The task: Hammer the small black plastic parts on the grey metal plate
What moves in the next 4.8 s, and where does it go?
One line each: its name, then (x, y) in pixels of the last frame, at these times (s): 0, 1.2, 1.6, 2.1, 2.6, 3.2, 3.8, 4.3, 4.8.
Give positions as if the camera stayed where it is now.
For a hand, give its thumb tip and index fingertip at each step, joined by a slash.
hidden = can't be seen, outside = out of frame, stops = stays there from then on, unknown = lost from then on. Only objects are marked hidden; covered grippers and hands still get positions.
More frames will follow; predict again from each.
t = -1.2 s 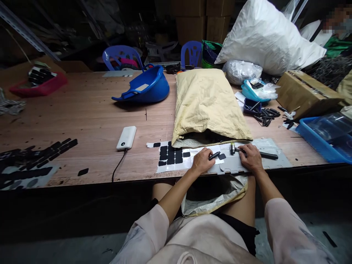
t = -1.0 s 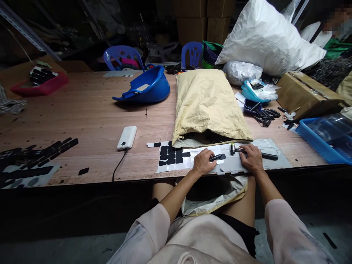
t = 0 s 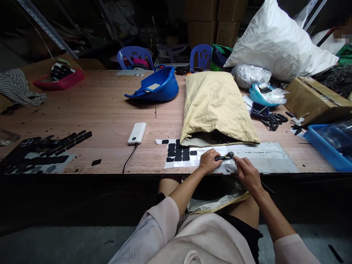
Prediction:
small hammer with black handle: (249, 172) (258, 157) (259, 157) (258, 157) (258, 158) (258, 157) (249, 166) (248, 164) (244, 166)
small black plastic part: (220, 158) (221, 161) (215, 191) hidden hidden hidden hidden hidden hidden
small black plastic part: hidden hidden hidden hidden (214, 140) (221, 156) stops
left hand: (221, 161)/(221, 158) (222, 164)/(221, 162) (213, 196)/(213, 194) (217, 137)/(214, 139) (215, 143)/(213, 143) (220, 158)/(219, 156) stops
right hand: (238, 163)/(233, 155) (246, 153)/(244, 150) (246, 153)/(244, 151) (246, 153)/(244, 151) (246, 153)/(244, 151) (246, 153)/(245, 152) (239, 160)/(235, 154) (238, 159)/(234, 154) (232, 160)/(227, 155)

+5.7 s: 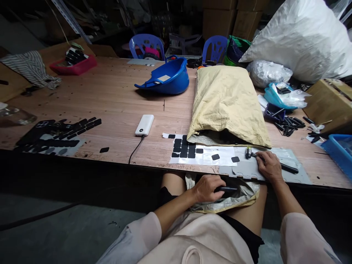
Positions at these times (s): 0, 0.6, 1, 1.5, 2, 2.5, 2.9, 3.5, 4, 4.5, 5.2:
small hammer with black handle: (270, 162) (270, 161) (270, 161) (270, 162) (273, 164) (256, 172) (250, 172) (271, 161) (268, 160) stops
left hand: (221, 189)/(224, 185) (229, 152)/(229, 151) unknown
right hand: (257, 157)/(255, 154) (257, 157)/(255, 154) (256, 157)/(255, 154) (256, 157)/(254, 154) (258, 156)/(256, 153) (244, 163)/(239, 156) (238, 164)/(233, 156) (256, 157)/(253, 155) stops

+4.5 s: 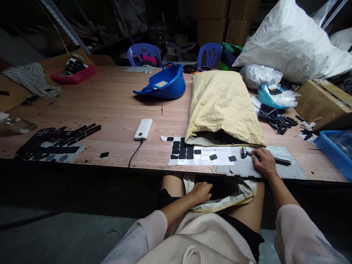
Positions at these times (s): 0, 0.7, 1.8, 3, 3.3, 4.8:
small hammer with black handle: (265, 158) (264, 158) (265, 158) (255, 173) (256, 171) (264, 161)
small black plastic part: hidden hidden (223, 158) (225, 158) (225, 158) (215, 191)
left hand: (211, 196)/(213, 191) (221, 134)/(220, 135) (222, 160)/(224, 158) (225, 161)/(226, 158) (225, 161)/(226, 158) (215, 194)/(216, 192)
right hand: (254, 155)/(252, 153) (253, 155)/(251, 154) (252, 155)/(251, 153) (244, 166)/(240, 157) (243, 164)/(239, 155) (252, 156)/(249, 154)

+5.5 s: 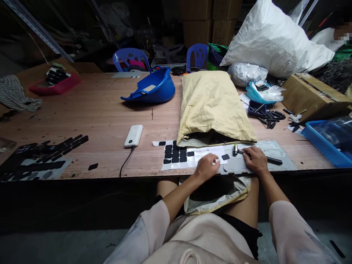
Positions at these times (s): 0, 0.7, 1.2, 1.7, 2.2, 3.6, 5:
small hammer with black handle: (256, 156) (257, 157) (259, 158) (248, 169) (242, 168) (255, 154) (255, 154)
small black plastic part: hidden (221, 158) (220, 157) (219, 157) (217, 157) (217, 191) hidden
left hand: (217, 162)/(218, 162) (217, 159)/(218, 158) (219, 160)/(219, 157) (219, 160)/(220, 157) (219, 160)/(219, 158) (214, 194)/(214, 191) (204, 142)/(202, 140)
right hand: (244, 153)/(242, 151) (244, 154)/(242, 150) (246, 151)/(245, 150) (236, 162)/(231, 153) (230, 163)/(224, 155) (243, 152)/(241, 149) (243, 152)/(241, 149)

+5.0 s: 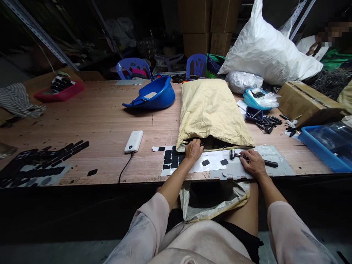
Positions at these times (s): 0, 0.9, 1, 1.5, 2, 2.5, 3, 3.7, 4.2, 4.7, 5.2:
small hammer with black handle: (254, 159) (256, 161) (255, 164) (245, 173) (240, 173) (257, 163) stops
left hand: (203, 147)/(201, 145) (217, 166)/(218, 162) (217, 166)/(218, 162) (218, 166)/(218, 162) (218, 166)/(218, 162) (218, 166)/(218, 163) (218, 168)/(217, 166) (197, 197)/(200, 194) (217, 161)/(218, 162) (212, 147)/(211, 146) (215, 167)/(218, 164)
right hand: (241, 157)/(240, 154) (242, 156)/(241, 155) (242, 156)/(241, 155) (232, 166)/(229, 161) (227, 166)/(224, 163) (243, 157)/(242, 156) stops

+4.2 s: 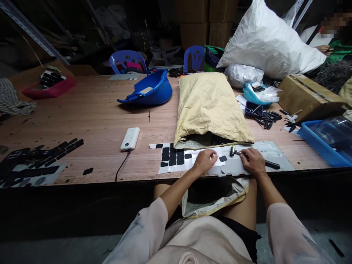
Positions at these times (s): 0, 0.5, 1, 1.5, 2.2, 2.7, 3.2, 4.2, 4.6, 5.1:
small hammer with black handle: (254, 158) (254, 159) (254, 159) (251, 164) (244, 170) (249, 163) (257, 158) stops
small black plastic part: hidden hidden (216, 160) (216, 159) (216, 160) (216, 160) (216, 161) (223, 181) hidden hidden
left hand: (215, 157)/(217, 158) (210, 144)/(210, 143) (214, 163)/(216, 160) (216, 162)/(218, 159) (216, 162)/(219, 158) (216, 163)/(219, 159) (215, 164)/(218, 159) (220, 184)/(224, 179) (201, 194)/(204, 191) (219, 139)/(218, 142)
right hand: (242, 154)/(240, 153) (241, 154)/(240, 153) (241, 154)/(241, 153) (239, 156)/(237, 154) (231, 163)/(227, 160) (237, 156)/(234, 153) (244, 154)/(242, 152) stops

